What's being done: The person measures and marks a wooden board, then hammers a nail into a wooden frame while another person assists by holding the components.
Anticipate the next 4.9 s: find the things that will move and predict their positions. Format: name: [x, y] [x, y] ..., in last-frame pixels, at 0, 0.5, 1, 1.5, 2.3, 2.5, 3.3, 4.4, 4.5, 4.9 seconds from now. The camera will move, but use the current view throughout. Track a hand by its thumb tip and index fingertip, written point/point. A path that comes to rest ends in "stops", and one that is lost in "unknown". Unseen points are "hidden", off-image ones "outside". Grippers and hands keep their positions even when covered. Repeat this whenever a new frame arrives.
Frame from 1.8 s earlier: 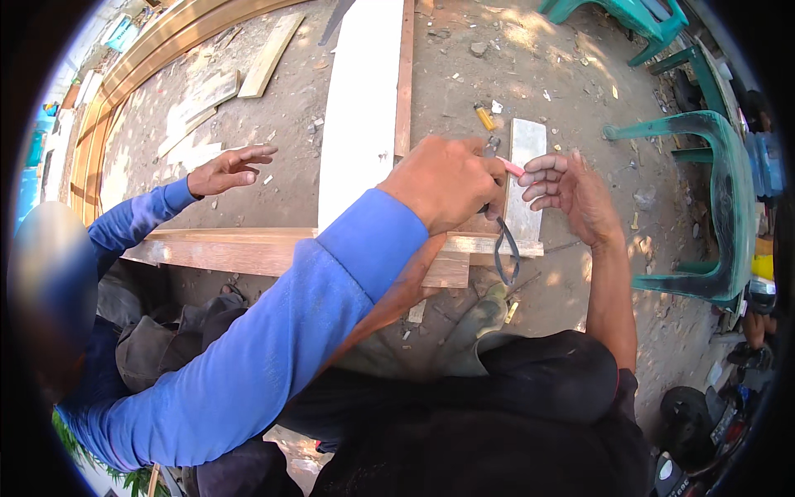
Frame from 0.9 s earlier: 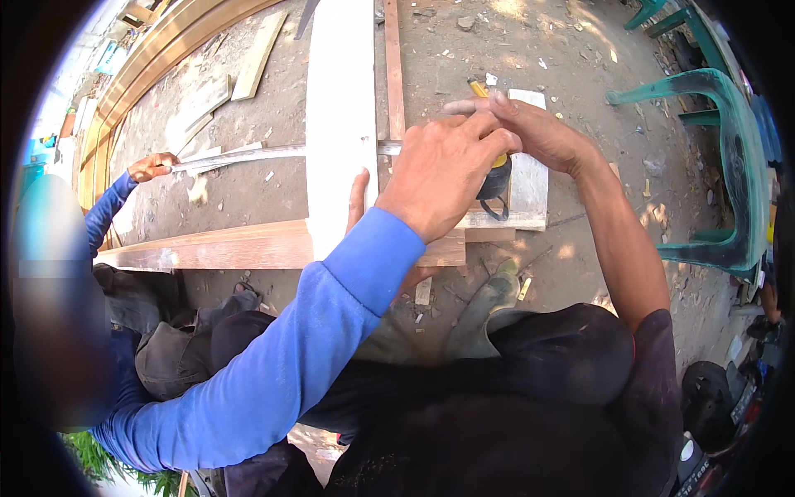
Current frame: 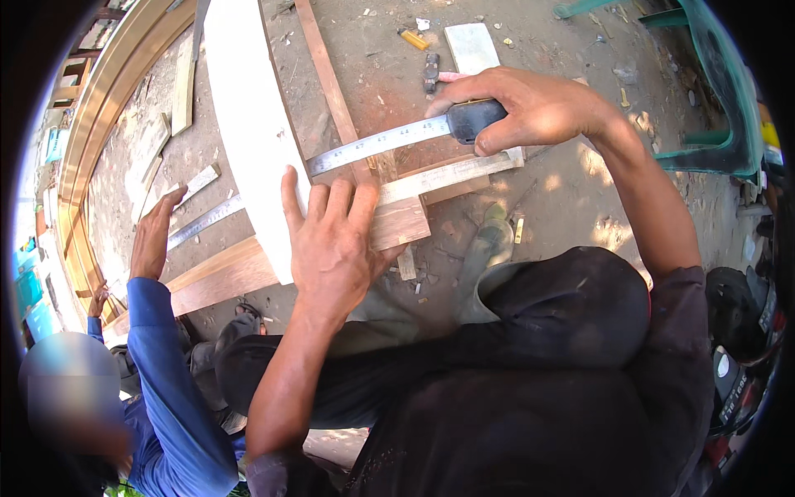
black and yellow tape measure: [476, 121] [527, 126] [540, 128] [532, 130] [547, 129] [538, 128] [551, 126] [552, 127] [556, 128] [571, 129]
left hand: [394, 239]/[368, 180] [384, 199]/[367, 186] [385, 203]/[367, 185] [397, 205]/[382, 182] [405, 207]/[388, 180] [408, 205]/[390, 179] [405, 205]/[388, 177] [432, 192]/[431, 167] stops
right hand: [487, 151]/[444, 118] [512, 148]/[508, 141] [528, 152]/[525, 149] [519, 150]/[517, 145] [536, 152]/[535, 144] [530, 155]/[529, 145] [536, 155]/[540, 146] [544, 159]/[540, 147] [543, 161]/[533, 146] [565, 157]/[542, 128]

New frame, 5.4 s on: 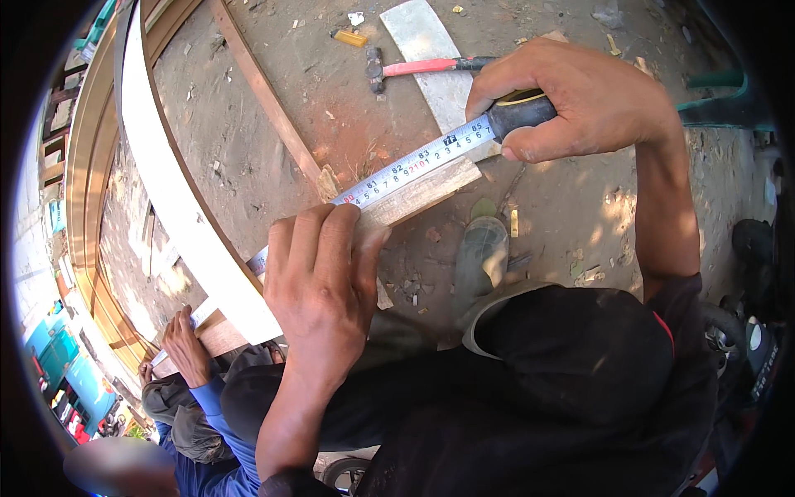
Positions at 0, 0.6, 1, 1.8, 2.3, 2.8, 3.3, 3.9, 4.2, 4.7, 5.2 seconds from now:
black and yellow tape measure: [522, 116] [508, 124] [508, 123] [504, 127] [527, 132] [528, 129] [521, 128] [518, 131] [516, 132] [523, 127] [528, 127]
left hand: [372, 238]/[353, 209] [358, 242]/[346, 217] [360, 239]/[350, 214] [355, 243]/[341, 218] [376, 245]/[348, 216] [373, 246]/[351, 216] [369, 243]/[349, 217] [370, 244]/[352, 216] [360, 246]/[340, 221] [366, 243]/[347, 219] [369, 243]/[350, 218]
right hand: [515, 154]/[504, 128] [507, 156]/[501, 135] [507, 156]/[502, 132] [503, 161]/[499, 135] [521, 162]/[521, 134] [529, 160]/[511, 125] [526, 160]/[509, 127] [525, 160]/[507, 130] [517, 160]/[506, 131] [530, 162]/[512, 129] [521, 159]/[518, 131]

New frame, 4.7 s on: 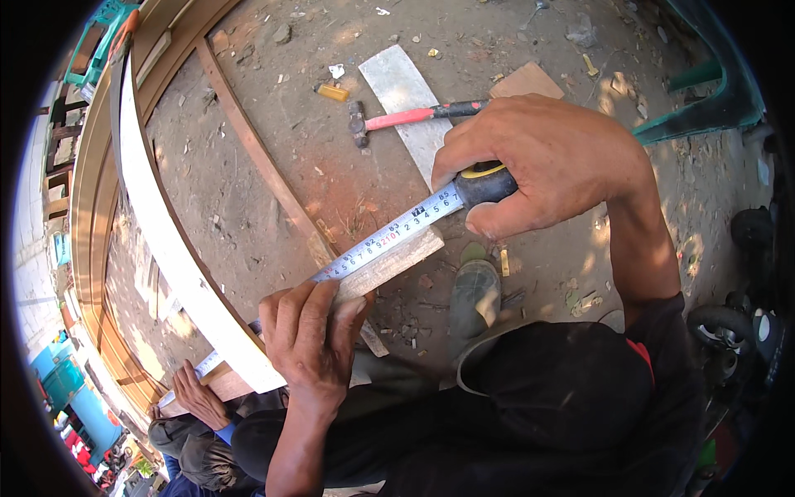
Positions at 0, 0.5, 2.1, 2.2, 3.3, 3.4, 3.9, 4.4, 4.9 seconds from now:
black and yellow tape measure: [486, 183] [487, 184] [487, 186] [487, 186] [487, 182] [475, 181] [427, 185] [357, 197] [351, 209]
left hand: [351, 303]/[330, 284] [354, 303]/[333, 283] [374, 325]/[335, 283] [378, 330]/[336, 284] [344, 357]/[312, 299] [341, 350]/[308, 297] [351, 327]/[329, 300] [366, 302]/[345, 279] [365, 305]/[344, 283]
right hand: [493, 218]/[476, 185] [481, 218]/[481, 188] [480, 221]/[483, 193] [480, 221]/[482, 193] [489, 214]/[486, 186] [486, 210]/[476, 181] [457, 191]/[456, 157] [390, 174]/[395, 161] [348, 183]/[357, 178]

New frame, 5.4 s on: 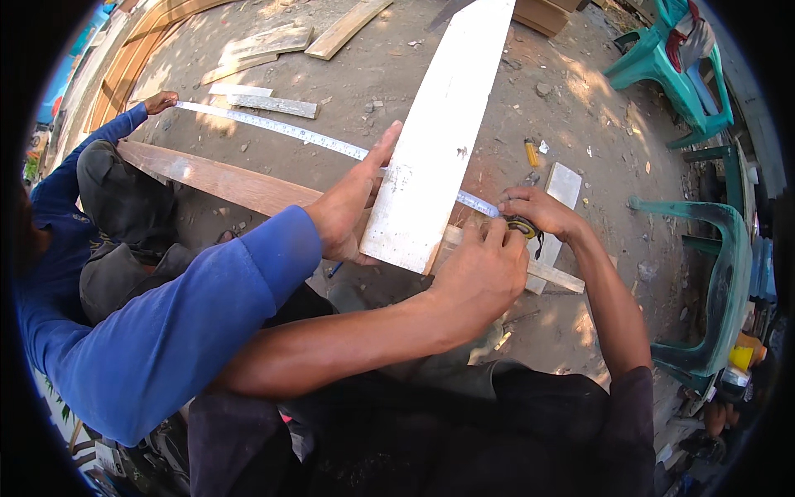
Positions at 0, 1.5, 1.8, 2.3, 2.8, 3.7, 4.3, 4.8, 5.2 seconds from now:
black and yellow tape measure: [520, 226] [541, 237] [536, 238] [584, 303] [582, 352] [582, 352] [582, 352] hidden hidden
small metal nail: hidden hidden hidden hidden hidden hidden hidden [579, 206] [481, 228]
left hand: [493, 278]/[505, 250] [486, 277]/[496, 252] [484, 277]/[497, 251] [471, 284]/[505, 246] [458, 283]/[498, 238] [465, 293]/[503, 245] [465, 291]/[505, 242] [476, 224]/[473, 211] [480, 238]/[465, 230]
right hand: [500, 208]/[498, 217] [499, 225]/[502, 205] [503, 227]/[503, 237] [562, 297]/[560, 296] [537, 312]/[549, 307] [550, 299]/[557, 302] [550, 298]/[555, 301] [582, 206]/[578, 199] [484, 232]/[486, 233]

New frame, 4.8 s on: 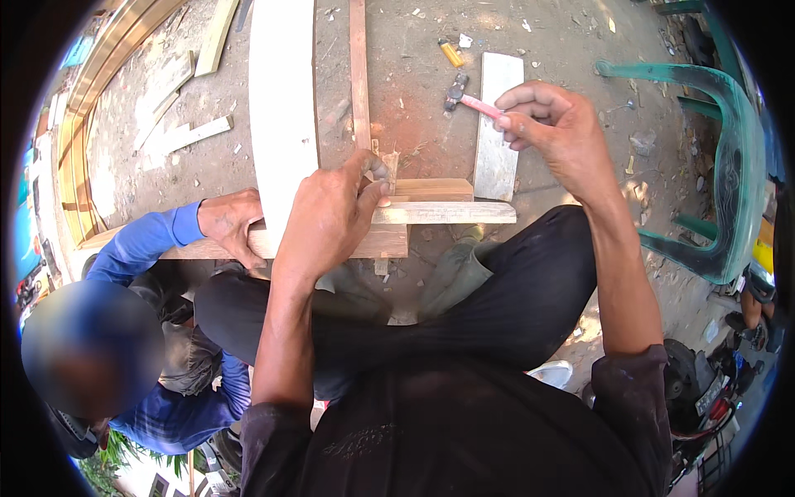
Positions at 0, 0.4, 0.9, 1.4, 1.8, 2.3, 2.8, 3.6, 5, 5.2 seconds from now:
hammer with red and black handle: [496, 113] [496, 113] [496, 113] [506, 126] [554, 118] [527, 157] [512, 202] [524, 184] [539, 154] [573, 118]
small metal nail: [499, 117] [396, 177] hidden hidden hidden hidden hidden hidden hidden hidden
left hand: [376, 185]/[371, 171] [394, 191]/[380, 185] [390, 191]/[375, 183] [387, 188]/[373, 184] [388, 196]/[367, 190] [389, 191]/[373, 190] [391, 193]/[373, 190] [351, 245]/[356, 199] [347, 245]/[358, 203] [351, 243]/[362, 203]
right hand: [502, 117]/[497, 108] [403, 178]/[406, 178] [505, 114]/[509, 97] [518, 140]/[518, 131] [565, 143]/[550, 145] [542, 174]/[520, 180] [527, 208]/[513, 219] [536, 201]/[518, 182] [533, 167]/[519, 122] [562, 129]/[558, 79]

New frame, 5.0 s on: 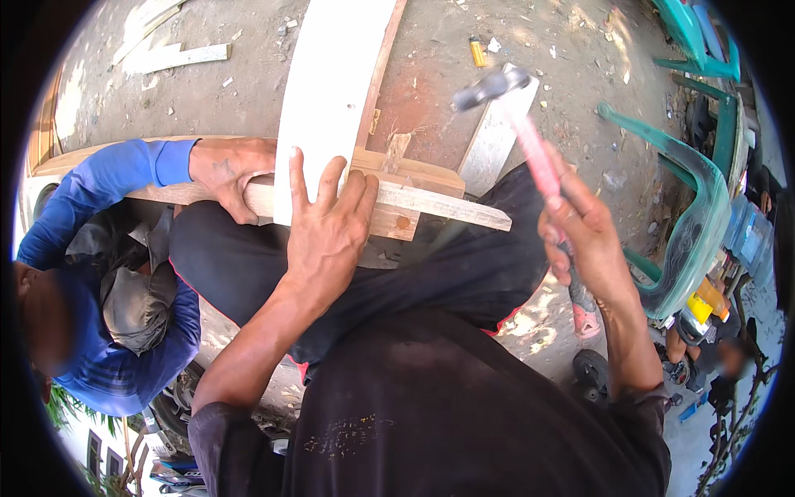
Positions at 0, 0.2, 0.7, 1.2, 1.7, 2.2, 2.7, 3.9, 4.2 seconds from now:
hammer with red and black handle: [550, 186] [588, 170] [507, 211] [606, 146] [585, 156] [511, 177] [542, 231] [484, 241] [484, 241]
left hand: [347, 215]/[368, 177] [350, 214]/[371, 178] [350, 215]/[371, 179] [349, 213]/[369, 177] [352, 214]/[371, 178] [346, 215]/[364, 175] [311, 212]/[346, 160] [300, 177]/[328, 126] [308, 183]/[337, 132]
right hand: [546, 197]/[538, 151] [578, 178]/[584, 132] [534, 217]/[520, 172] [589, 154]/[584, 109] [568, 157]/[561, 110] [518, 197]/[502, 146] [534, 240]/[552, 227] [442, 296]/[444, 300] [475, 293]/[476, 290]

